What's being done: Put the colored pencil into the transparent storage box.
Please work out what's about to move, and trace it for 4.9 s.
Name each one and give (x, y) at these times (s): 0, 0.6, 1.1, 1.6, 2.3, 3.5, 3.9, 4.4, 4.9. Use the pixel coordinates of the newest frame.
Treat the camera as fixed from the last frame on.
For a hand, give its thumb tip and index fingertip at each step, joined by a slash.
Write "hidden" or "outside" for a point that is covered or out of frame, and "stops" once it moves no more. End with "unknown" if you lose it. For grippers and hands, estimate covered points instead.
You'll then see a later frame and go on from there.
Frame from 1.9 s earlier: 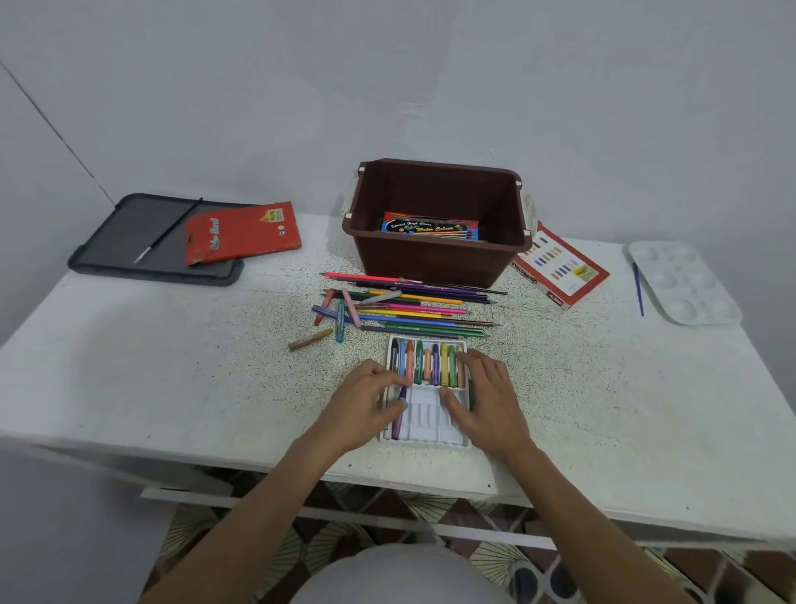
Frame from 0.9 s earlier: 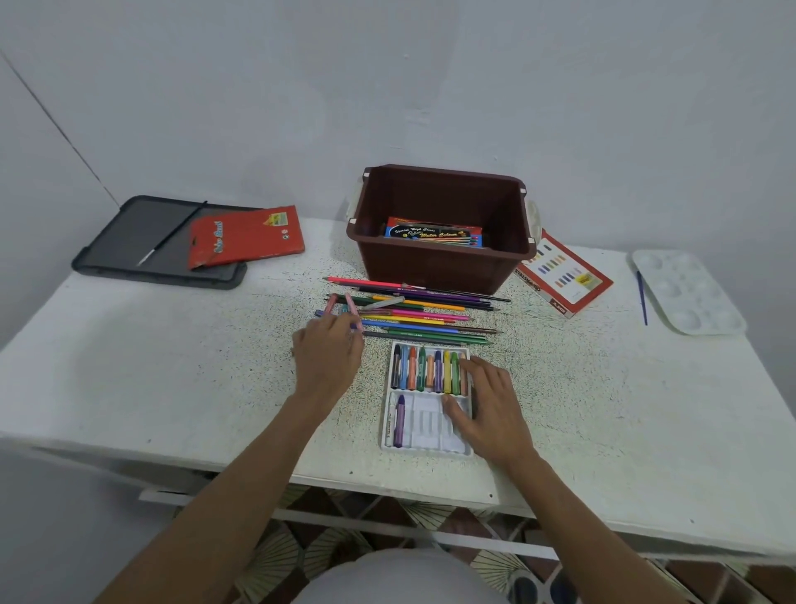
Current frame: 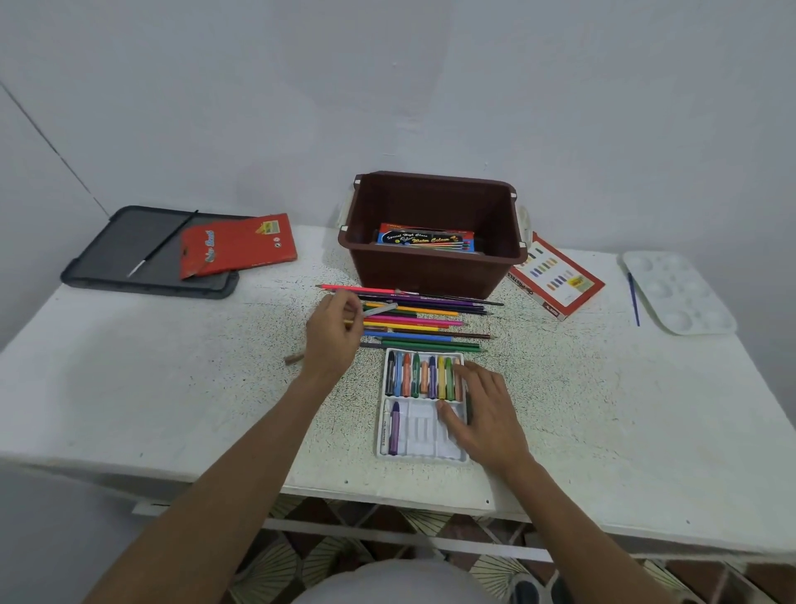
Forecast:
pink oil pastel: (350, 321) (404, 417) (405, 430) stops
dark green oil pastel: (335, 338) (335, 338) (335, 338) (335, 338) (342, 323) (414, 426) (414, 422) (414, 427) (413, 429)
left hand: (360, 313)/(361, 308) (405, 406)/(409, 386) (408, 421)/(405, 383) (371, 373)/(368, 358) (344, 329)/(346, 316) (420, 438)/(436, 400) (420, 431)/(426, 409) (417, 425)/(417, 374) (411, 400)/(394, 346)

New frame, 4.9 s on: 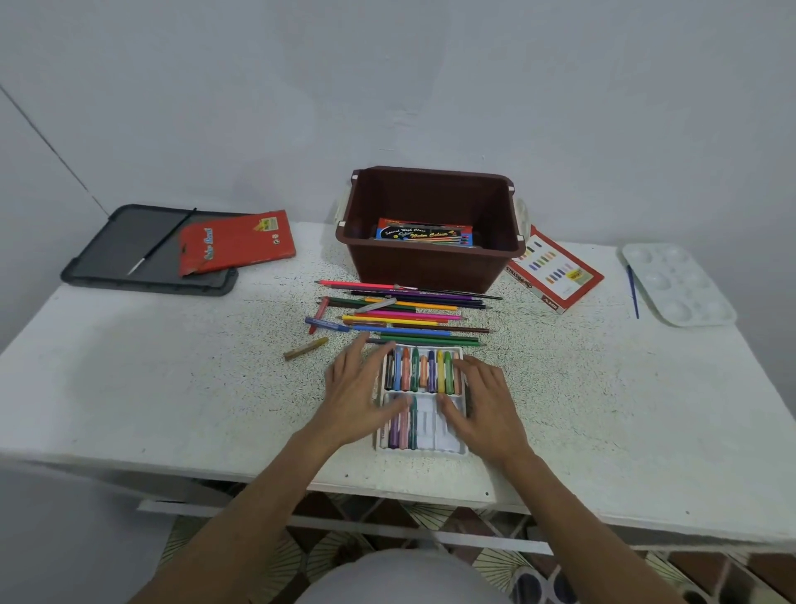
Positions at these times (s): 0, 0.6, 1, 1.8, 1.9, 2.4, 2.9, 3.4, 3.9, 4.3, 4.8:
blue oil pastel: (326, 324) (372, 347) (408, 365) (423, 423) stops
red oil pastel: (318, 315) (318, 315) (318, 315) (318, 315) (318, 315) (318, 315) (329, 314) (403, 359) (436, 425) stops
left hand: (410, 393)/(392, 340) (320, 326)/(327, 318) (409, 380)/(415, 351) (425, 409)/(407, 353) (424, 409)/(404, 350) (339, 328)/(328, 312) (328, 312)/(318, 315) (404, 367)/(405, 356) (436, 436)/(437, 426) (438, 430)/(441, 421) (440, 419)/(443, 404)

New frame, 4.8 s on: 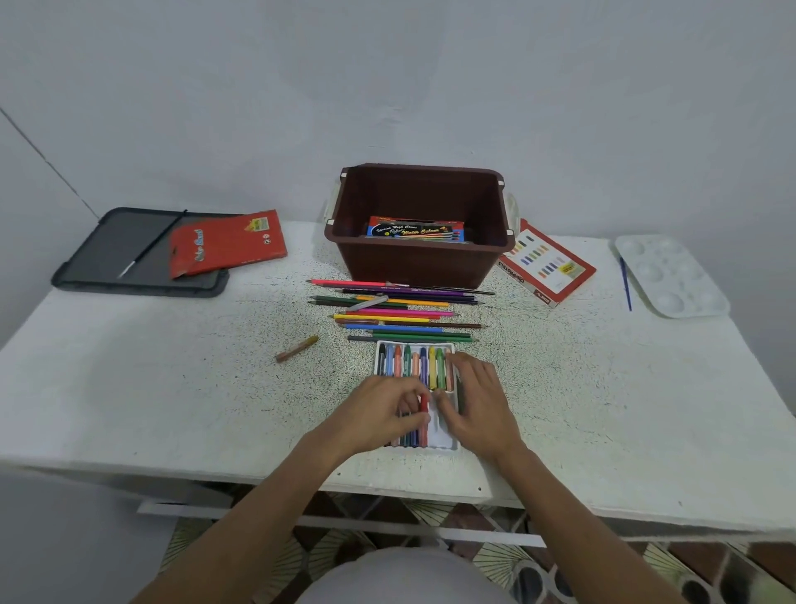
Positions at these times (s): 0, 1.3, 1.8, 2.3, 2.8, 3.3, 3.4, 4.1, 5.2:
gray oil pastel: (367, 303) (367, 303) (367, 302) (370, 324) (427, 410) (434, 420) stops
left hand: (431, 415)/(433, 401) (361, 334)/(358, 320) (354, 307)/(348, 300) (375, 329)/(377, 322) (432, 401)/(439, 383) (432, 420)/(426, 376) (433, 420)/(432, 385) (437, 412)/(432, 384) (299, 352)/(299, 325)
right hand: (437, 385)/(446, 355) (437, 387)/(446, 360) (438, 385)/(446, 358) (443, 380)/(448, 357) (451, 380)/(453, 358) (454, 389)/(455, 359) stops

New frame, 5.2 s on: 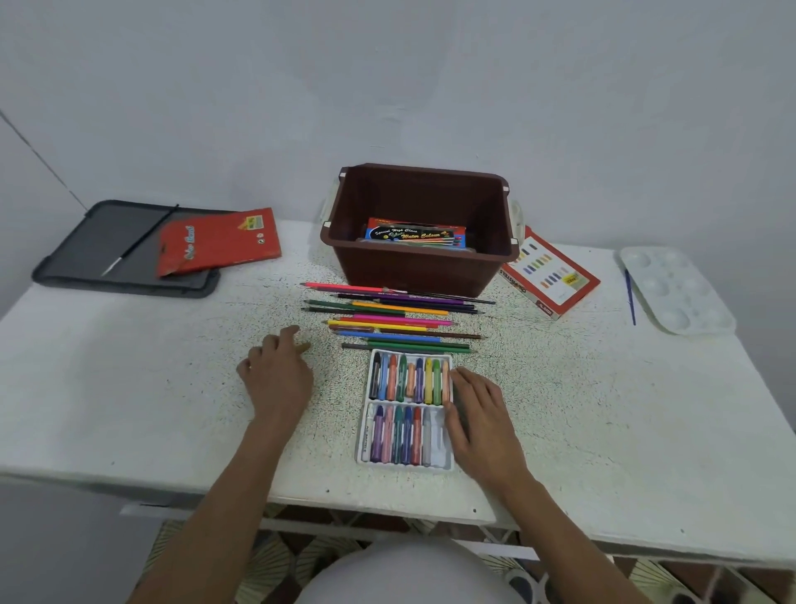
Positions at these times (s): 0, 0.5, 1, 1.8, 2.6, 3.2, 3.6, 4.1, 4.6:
ochre oil pastel: (298, 350) (389, 366) (437, 429) (437, 438) stops
brown oil pastel: (352, 333) (352, 333) (352, 333) (352, 333) (366, 337) (378, 342) (442, 416) (450, 439) (447, 439)
left hand: (290, 359)/(291, 331) (390, 363)/(390, 336) (439, 424)/(445, 399) (440, 431)/(416, 370) (341, 337)/(340, 328) (394, 349)/(397, 338) (443, 409)/(446, 386) (456, 443)/(468, 408) (452, 430)/(454, 397)

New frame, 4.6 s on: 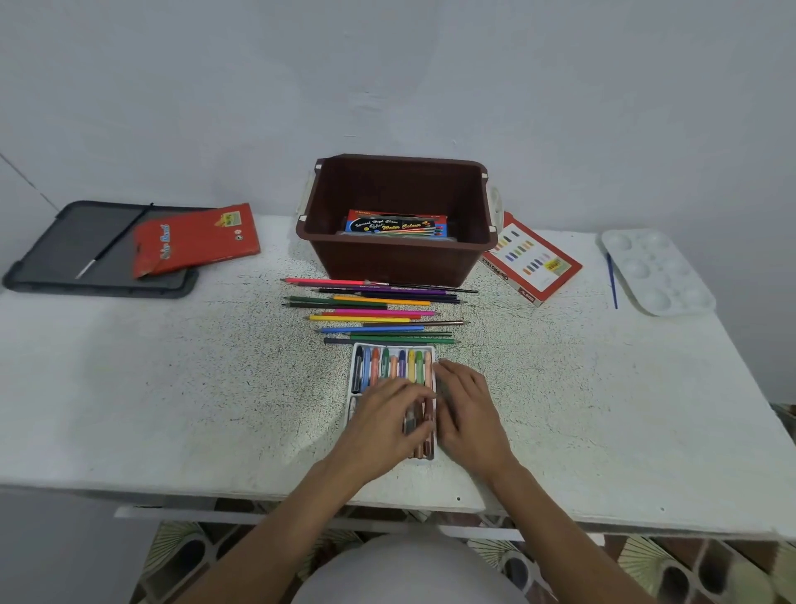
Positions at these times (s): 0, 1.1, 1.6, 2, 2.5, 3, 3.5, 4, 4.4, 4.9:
red and white oil pastels box: (531, 259) (531, 259) (531, 259) (531, 259) (531, 259) (531, 259) (531, 259) (531, 259) (528, 256) (544, 301)
left hand: (434, 421)/(435, 388) (391, 403)/(391, 358) (385, 413)/(386, 365) (382, 409)/(382, 360) (381, 411)/(379, 359) (377, 421)/(377, 364) (402, 364)/(405, 329) (509, 294)/(501, 281) (535, 276)/(511, 253) (519, 317)/(513, 278)
right hand: (442, 397)/(435, 366) (412, 403)/(412, 367) (404, 411)/(402, 368) (400, 416)/(401, 370) (402, 421)/(402, 375) (406, 429)/(407, 376) (454, 380)/(462, 334) (558, 279)/(563, 263) (549, 264)/(562, 254) (580, 303)/(579, 303)

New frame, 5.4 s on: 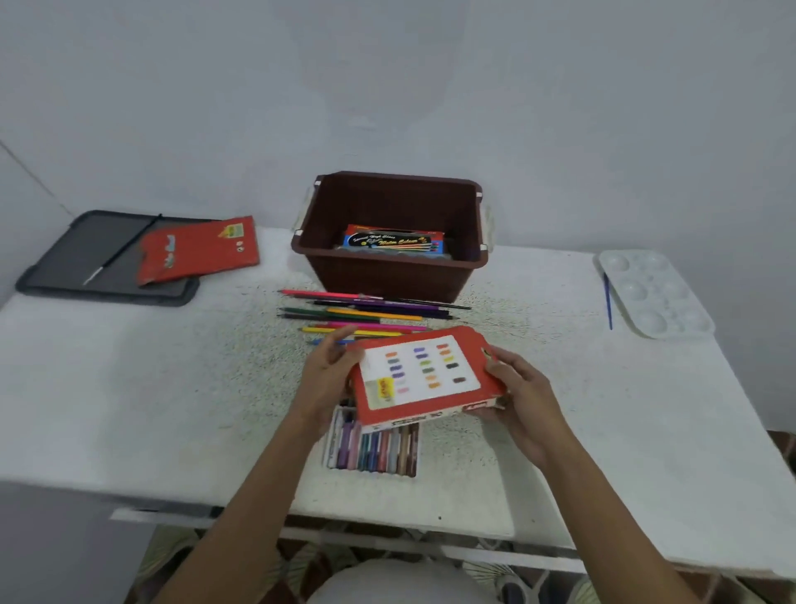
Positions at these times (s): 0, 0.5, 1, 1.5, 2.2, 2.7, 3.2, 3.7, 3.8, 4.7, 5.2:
purple oil pastel: (345, 443) (345, 443) (345, 443) (345, 443) (345, 443) (345, 443) (345, 443) (345, 443) (345, 443) (352, 442) (411, 388)
pink oil pastel: (354, 446) (354, 446) (354, 446) (354, 446) (354, 446) (354, 446) (354, 446) (354, 446) (354, 446) (360, 447) (412, 397)
dark green oil pastel: (364, 451) (364, 451) (364, 451) (364, 451) (364, 451) (364, 451) (364, 451) (364, 451) (364, 451) (370, 451) (416, 405)
blue oil pastel: (373, 451) (373, 451) (373, 451) (373, 451) (373, 451) (373, 451) (373, 451) (373, 451) (373, 451) (378, 458) (417, 413)
red oil pastel: (383, 451) (383, 451) (383, 451) (383, 451) (383, 451) (383, 451) (383, 451) (383, 451) (383, 451) (388, 462) (420, 422)
gray oil pastel: (393, 451) (393, 451) (393, 451) (393, 451) (393, 451) (393, 451) (393, 451) (393, 451) (393, 451) (393, 469) (418, 433)
ochre oil pastel: (403, 451) (403, 451) (403, 451) (403, 451) (403, 451) (403, 451) (403, 451) (403, 451) (403, 451) (403, 475) (422, 442)
brown oil pastel: (413, 451) (413, 451) (413, 451) (413, 451) (413, 451) (413, 451) (413, 451) (413, 451) (413, 451) (412, 480) (424, 452)
white plastic pastel tray: (374, 436) (374, 436) (374, 436) (374, 436) (374, 436) (374, 436) (374, 436) (374, 436) (371, 416) (400, 431) (448, 412)
red and white oil pastels box: (420, 377) (355, 403) (341, 393) (357, 410) (349, 395) (343, 394) (325, 398) (270, 390) (258, 391) (252, 409) (304, 404)
left hand: (364, 348)/(363, 330) (288, 368)/(299, 369) (273, 344)/(323, 368) (282, 448)/(338, 392) (334, 459)/(343, 351) (337, 451)/(351, 350) (335, 451)/(358, 364) (281, 440)/(299, 363) (271, 440)/(288, 364) (262, 460)/(284, 381) (311, 455)/(337, 381)
right hand: (491, 359)/(486, 348) (420, 400)/(422, 392) (416, 394)/(417, 391) (426, 415)/(419, 411) (410, 416)/(401, 408) (424, 402)/(401, 390) (377, 408)/(360, 392) (401, 410)/(358, 370) (410, 415)/(349, 384) (425, 473)/(337, 414) (431, 462)/(407, 371)

